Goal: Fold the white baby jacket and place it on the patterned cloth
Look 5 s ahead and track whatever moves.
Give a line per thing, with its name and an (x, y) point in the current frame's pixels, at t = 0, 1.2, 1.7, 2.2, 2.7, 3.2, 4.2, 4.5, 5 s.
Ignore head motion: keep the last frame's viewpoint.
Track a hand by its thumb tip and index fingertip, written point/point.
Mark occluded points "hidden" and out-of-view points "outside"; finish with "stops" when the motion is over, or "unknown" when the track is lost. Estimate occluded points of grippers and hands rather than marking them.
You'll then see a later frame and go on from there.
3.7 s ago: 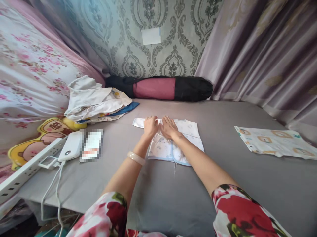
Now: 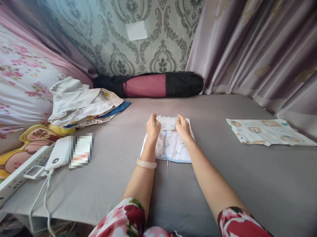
white baby jacket with blue trim: (168, 138) (169, 138) (169, 139) (169, 139) (169, 139) (169, 139) (169, 141) (169, 141) (170, 130)
left hand: (155, 120)/(157, 115) (164, 123)/(160, 119) (164, 127)/(161, 121) (169, 148)/(168, 138) (165, 152)/(165, 140) (164, 154)/(164, 142) (151, 154)/(149, 152) (151, 148)/(149, 148) (152, 138)/(153, 132)
right hand: (177, 120)/(174, 115) (174, 125)/(177, 119) (174, 129)/(176, 122) (171, 145)/(170, 135) (171, 152)/(168, 140) (167, 156)/(165, 144) (194, 157)/(192, 159) (195, 154)/(192, 155) (193, 146)/(191, 133)

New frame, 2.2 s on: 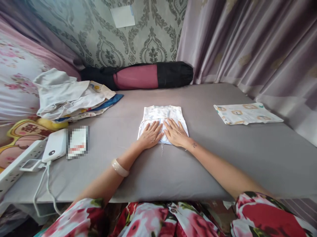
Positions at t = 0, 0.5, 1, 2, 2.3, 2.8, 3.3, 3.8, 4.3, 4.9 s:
white baby jacket with blue trim: (162, 124) (162, 124) (162, 124) (162, 125) (162, 124) (163, 115) (164, 113) stops
left hand: (163, 133)/(162, 125) (160, 136)/(159, 127) (159, 139)/(158, 129) (147, 138)/(145, 138) (146, 132)/(145, 134) (147, 123)/(147, 119) (149, 125)/(150, 114) (151, 121)/(150, 113) (151, 117)/(150, 111) (150, 115)/(149, 111)
right hand: (165, 131)/(164, 122) (165, 136)/(162, 126) (162, 139)/(159, 130) (185, 138)/(183, 140) (185, 134)/(184, 136) (184, 127)/(182, 117) (181, 124)/(179, 113) (177, 119)/(176, 111) (177, 117)/(176, 110) (179, 114)/(179, 110)

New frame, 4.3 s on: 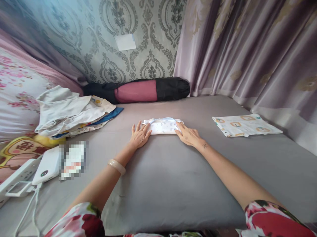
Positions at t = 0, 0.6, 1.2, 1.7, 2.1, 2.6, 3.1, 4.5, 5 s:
left hand: (150, 131)/(150, 124) (149, 128)/(148, 124) (162, 124)/(162, 120) (162, 125)/(159, 121) (158, 124)/(154, 120) (157, 125)/(154, 120) (152, 124)/(148, 120) (153, 124)/(150, 120) (160, 125)/(157, 121)
right hand: (177, 130)/(176, 122) (178, 127)/(178, 123) (164, 126)/(162, 121) (164, 127)/(162, 122) (165, 126)/(164, 120) (165, 126)/(164, 121) (173, 123)/(176, 118) (171, 124)/(175, 119) (165, 125)/(167, 120)

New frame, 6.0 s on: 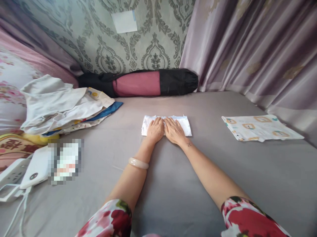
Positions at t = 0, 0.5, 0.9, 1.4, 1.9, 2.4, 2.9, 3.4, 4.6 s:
left hand: (163, 125)/(164, 120) (144, 113)/(148, 114) (138, 113)/(143, 114) (133, 113)/(138, 114) (132, 114)/(137, 114) (130, 114)/(135, 114) (137, 112)/(142, 113) (162, 124)/(162, 120) (163, 124)/(162, 119)
right hand: (165, 126)/(164, 120) (160, 124)/(161, 118) (157, 126)/(158, 118) (150, 125)/(152, 118) (147, 125)/(151, 119) (142, 125)/(145, 118) (150, 122)/(153, 115) (164, 125)/(165, 118) (170, 123)/(174, 117)

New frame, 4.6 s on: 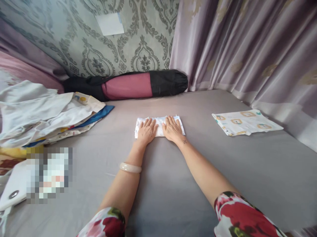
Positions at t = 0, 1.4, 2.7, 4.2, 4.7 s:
white baby jacket with blue trim: (159, 127) (161, 127) (160, 125) (161, 131) (161, 134)
left hand: (156, 125)/(155, 120) (146, 122)/(149, 118) (143, 120)/(146, 117) (139, 137)/(146, 135) (135, 147)/(147, 142)
right hand: (164, 124)/(167, 117) (174, 120)/(172, 118) (175, 117)/(173, 116) (185, 135)/(180, 134) (188, 142)/(180, 142)

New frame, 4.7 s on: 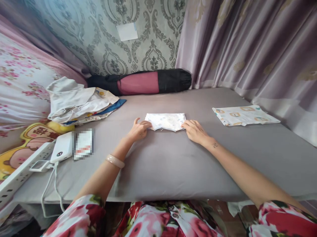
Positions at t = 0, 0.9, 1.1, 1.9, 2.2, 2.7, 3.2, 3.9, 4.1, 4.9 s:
left hand: (144, 131)/(153, 128) (165, 121)/(165, 116) (165, 120)/(166, 116) (164, 121)/(163, 115) (162, 118)/(160, 114) (161, 119)/(159, 115) (157, 118)/(155, 114) (154, 117)/(152, 113) (151, 116)/(149, 112) (160, 116)/(160, 113)
right hand: (188, 129)/(182, 129) (167, 122)/(166, 115) (167, 121)/(165, 115) (167, 121)/(167, 115) (169, 119)/(170, 113) (170, 120)/(170, 115) (174, 119)/(176, 114) (176, 118)/(179, 113) (179, 117)/(182, 112) (171, 119)/(172, 112)

